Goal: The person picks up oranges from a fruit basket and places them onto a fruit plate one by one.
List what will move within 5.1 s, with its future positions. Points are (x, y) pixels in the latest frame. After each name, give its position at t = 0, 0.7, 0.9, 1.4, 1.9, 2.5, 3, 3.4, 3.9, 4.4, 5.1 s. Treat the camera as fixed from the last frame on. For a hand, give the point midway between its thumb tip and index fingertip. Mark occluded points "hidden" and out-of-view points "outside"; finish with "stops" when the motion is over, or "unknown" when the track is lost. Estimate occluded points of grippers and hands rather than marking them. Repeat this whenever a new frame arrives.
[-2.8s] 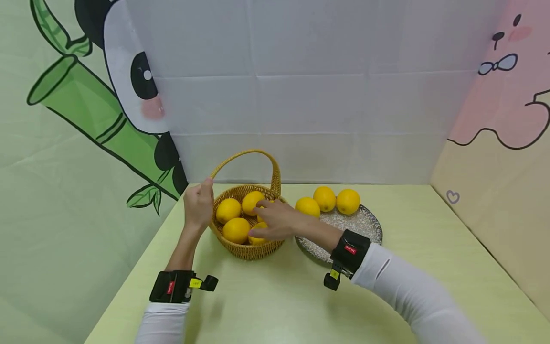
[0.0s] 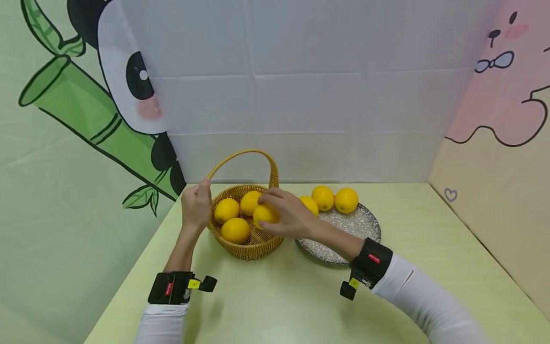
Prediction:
orange: (266, 216) (302, 215) (319, 212) (345, 205) (359, 204) (362, 210) (361, 214) stops
right hand: (252, 213) (290, 212) (305, 211) (332, 205) (345, 206) (346, 212) (345, 216) (345, 215) stops

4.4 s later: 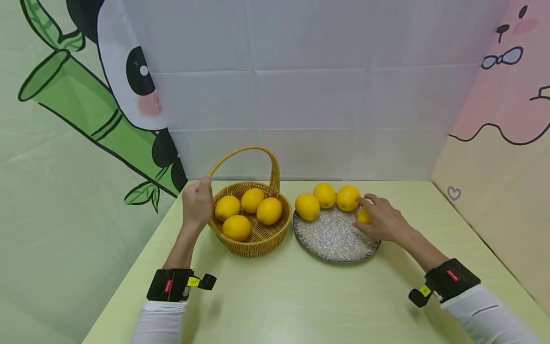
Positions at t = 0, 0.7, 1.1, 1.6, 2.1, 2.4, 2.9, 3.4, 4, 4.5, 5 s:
right hand: (348, 211) (351, 213) (351, 211) (351, 209) (351, 209) (347, 202) (330, 200) (296, 205) (263, 210) (250, 212) (251, 214)

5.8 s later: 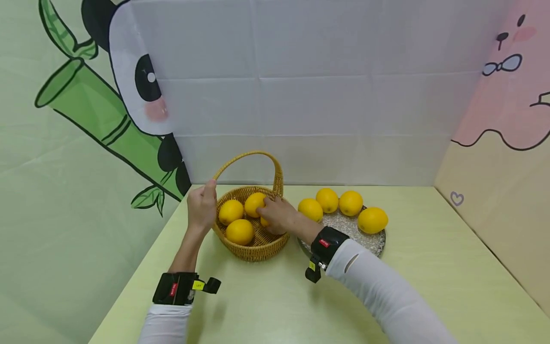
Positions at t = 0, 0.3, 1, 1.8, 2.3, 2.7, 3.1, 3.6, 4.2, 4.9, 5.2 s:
orange: (272, 217) (271, 216) (291, 207) (316, 222) (315, 228) stops
right hand: (255, 220) (255, 219) (276, 207) (301, 223) (300, 229) (299, 229) (297, 228) (299, 228) (302, 221) (290, 218) (275, 217)

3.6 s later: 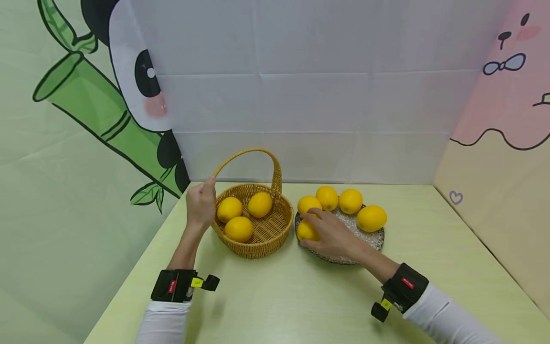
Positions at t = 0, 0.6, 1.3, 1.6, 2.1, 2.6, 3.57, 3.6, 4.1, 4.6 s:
right hand: (294, 228) (296, 221) (284, 218) (269, 216) (251, 211) stops

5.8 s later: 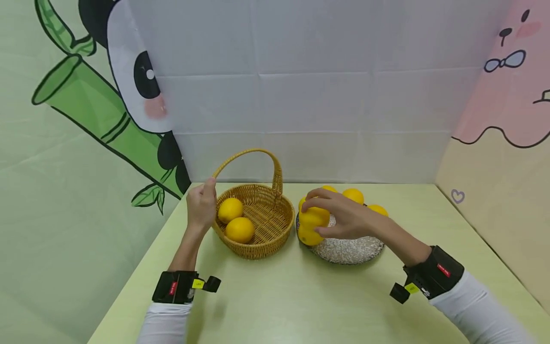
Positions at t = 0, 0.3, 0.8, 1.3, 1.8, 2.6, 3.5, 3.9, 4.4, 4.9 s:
orange: (315, 217) (328, 223) (338, 237) (338, 245) (336, 247) stops
right hand: (303, 221) (317, 228) (326, 241) (326, 248) (324, 251) (322, 248) (319, 232) (308, 232) unknown

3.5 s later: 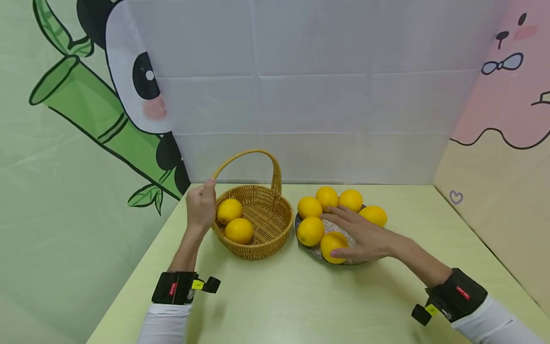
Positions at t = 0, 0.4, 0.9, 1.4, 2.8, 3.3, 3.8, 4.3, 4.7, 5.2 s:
orange: (239, 230) (239, 230) (239, 230) (239, 230) (234, 232) (236, 232) (243, 226) (266, 217) (293, 215) (339, 220)
right hand: (318, 233) (307, 233) unknown

